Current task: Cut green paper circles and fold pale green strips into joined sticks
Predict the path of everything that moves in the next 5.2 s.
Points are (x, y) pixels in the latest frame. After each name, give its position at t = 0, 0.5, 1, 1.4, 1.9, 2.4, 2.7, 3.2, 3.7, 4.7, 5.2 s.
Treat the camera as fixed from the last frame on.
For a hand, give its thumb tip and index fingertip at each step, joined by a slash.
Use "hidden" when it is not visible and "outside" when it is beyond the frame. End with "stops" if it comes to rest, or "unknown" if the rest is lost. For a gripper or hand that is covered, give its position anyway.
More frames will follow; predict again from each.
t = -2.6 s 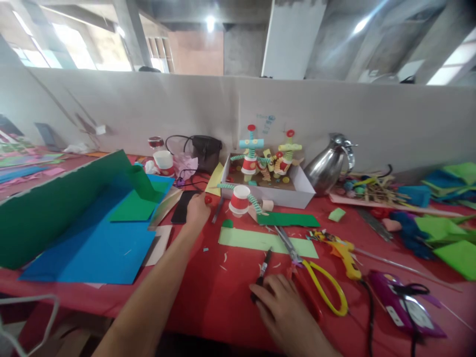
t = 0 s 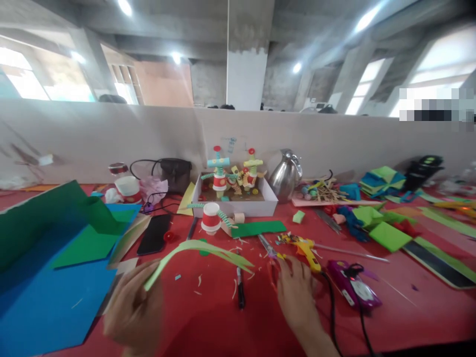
pale green paper strip: (209, 259) (170, 277) (182, 312) (194, 307) (189, 298) (172, 306) (170, 305) (170, 301) (178, 278) (173, 279) (192, 278)
pale green paper strip: hidden hidden hidden hidden hidden hidden (158, 307) (160, 304) (151, 297) (151, 306) (163, 305)
black marker pen: (240, 284) (245, 254) (245, 265) stops
right hand: (282, 275)/(274, 261) (254, 276)/(244, 269) (229, 315)/(215, 319) (245, 303)/(240, 302) (232, 301)/(239, 313) (221, 296)/(215, 303) (223, 294)/(217, 298) (227, 294)/(221, 302) (231, 292)/(228, 294) (214, 324)/(214, 326) (221, 321)/(220, 319)

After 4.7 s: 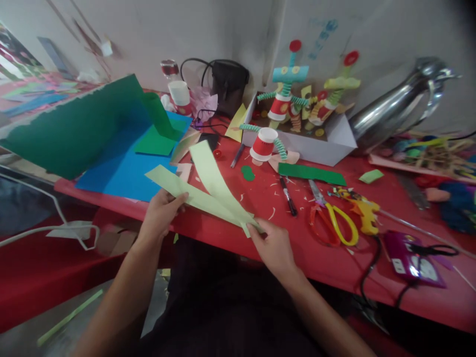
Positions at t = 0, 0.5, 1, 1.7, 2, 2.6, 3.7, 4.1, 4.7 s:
pale green paper strip: (216, 184) (232, 190) (238, 220) (250, 222) (242, 238) (239, 231) (243, 228) (243, 228) (244, 232)
pale green paper strip: (197, 198) (208, 199) (221, 190) stops
left hand: (190, 191)/(185, 189) (242, 239)/(246, 223) (240, 244)/(245, 234) (211, 216)/(210, 190) (237, 256)/(249, 246) (230, 245)/(244, 242) (213, 222)/(207, 223) (204, 218)/(198, 220) (221, 244)/(246, 238)
right hand: (249, 225)/(247, 226) (255, 225)/(254, 224) (255, 250)/(247, 240) (279, 253)/(264, 244) (288, 256)/(272, 246) (287, 254)/(283, 244) (285, 242)/(289, 246) (287, 242)/(294, 249) (290, 249)/(284, 246)

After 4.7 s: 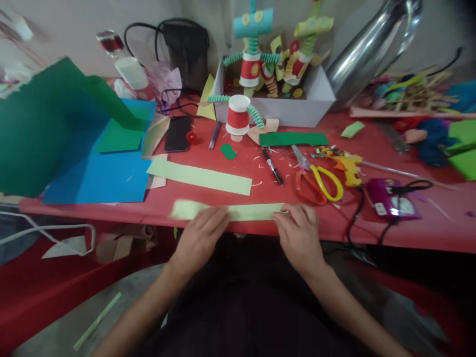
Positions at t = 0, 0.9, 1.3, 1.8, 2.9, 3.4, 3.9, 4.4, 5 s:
pale green paper strip: (232, 212) (230, 214) (227, 209) (225, 208) (219, 208) (220, 209) (219, 208) (222, 208) (227, 212)
left hand: (210, 229)/(234, 217) (184, 234)/(187, 216) (227, 222)/(233, 220) (233, 208)/(237, 203) (229, 212)/(240, 204) (229, 213)/(239, 203) (230, 215)/(245, 204) (234, 215)/(245, 205) (206, 219)/(217, 208)
right hand: (278, 218)/(273, 216) (270, 238)/(262, 219) (262, 233)/(258, 218) (278, 213)/(270, 202) (280, 206)/(266, 201) (282, 210)/(270, 201) (287, 210)/(274, 200) (282, 217)/(271, 198) (241, 232)/(245, 205)

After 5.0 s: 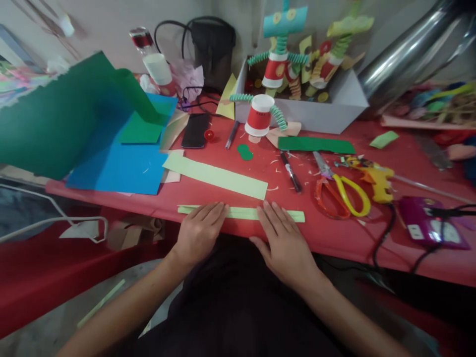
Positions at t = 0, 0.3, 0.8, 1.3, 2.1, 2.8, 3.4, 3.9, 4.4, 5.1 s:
pale green paper strip: (239, 213) (239, 213) (241, 213) (237, 212) (239, 209) (235, 208) (231, 207) (236, 207) (239, 213) (237, 210)
left hand: (218, 218)/(230, 208) (192, 216)/(206, 207) (236, 229)/(248, 210) (205, 222)/(206, 205) (235, 209)/(234, 209) (241, 208)/(233, 208) (239, 205)/(241, 203) (243, 206)/(244, 208) (246, 209)/(250, 212) (203, 212)/(204, 209)
right hand: (252, 236)/(258, 208) (252, 236)/(258, 208) (255, 235)/(258, 210) (252, 236)/(257, 209) (270, 211)/(275, 215) (273, 209)/(283, 213) (275, 208)/(283, 210) (294, 214)/(295, 216) (274, 216)/(270, 216) (280, 215)/(275, 218)

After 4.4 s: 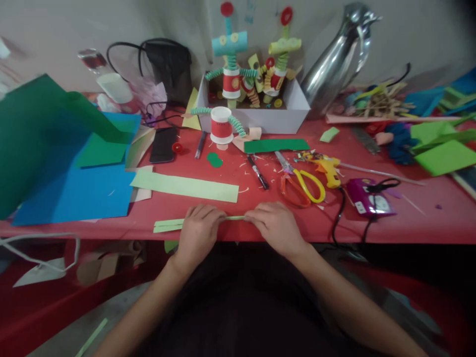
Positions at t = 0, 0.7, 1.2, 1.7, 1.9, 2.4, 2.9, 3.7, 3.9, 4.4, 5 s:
pale green paper strip: (214, 220) (212, 219) (214, 216) (212, 213) (215, 212) (215, 211) (211, 211) (200, 218) (198, 219) (205, 213) (199, 213)
pale green paper strip: (186, 186) (186, 186) (186, 186) (186, 186) (186, 186) (186, 186) (186, 186) (186, 186) (173, 182) (182, 173) (182, 173)
left hand: (220, 216)/(225, 218) (178, 226)/(179, 223) (175, 213)/(182, 216) (172, 220)/(182, 215) (165, 228)/(185, 218) (185, 231)/(195, 217) (227, 232)/(222, 209) (225, 237)/(225, 217) (224, 236)/(225, 216) (221, 230)/(224, 210) (158, 230)/(157, 215)
right hand: (246, 218)/(244, 218) (251, 216)/(249, 219) (253, 214)/(252, 218) (259, 212)/(250, 210) (264, 215)/(251, 210) (263, 215)/(252, 207) (277, 227)/(263, 209) (223, 218)/(219, 199) (214, 198)/(216, 184) (225, 228)/(216, 213) (248, 234)/(243, 214)

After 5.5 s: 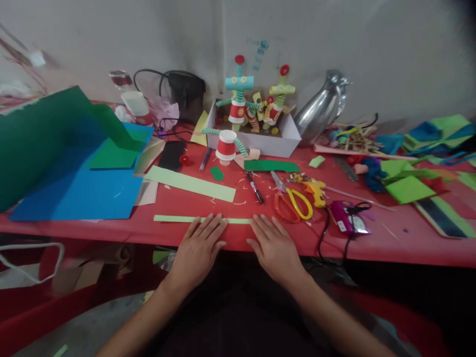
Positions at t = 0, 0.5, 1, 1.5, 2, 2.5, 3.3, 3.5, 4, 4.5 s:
pale green paper strip: (210, 220) (210, 219) (207, 217) (205, 217) (196, 223) (195, 225) (197, 222) (196, 223) (197, 222) (204, 216)
left hand: (222, 241)/(228, 221) (186, 222)/(174, 203) (219, 224)/(220, 203) (225, 235)/(236, 222) (219, 221)/(230, 214) (218, 217)/(226, 213) (185, 233)/(191, 225) (183, 234)/(191, 226) (192, 224)/(195, 222) (204, 217)/(203, 222)
right hand: (251, 236)/(251, 218) (246, 234)/(241, 220) (246, 233)/(238, 219) (249, 232)/(239, 219) (289, 208)/(286, 198) (310, 192)/(311, 186) (279, 205)/(275, 202) (276, 208)/(271, 205) (205, 243)/(205, 221) (221, 229)/(216, 227)

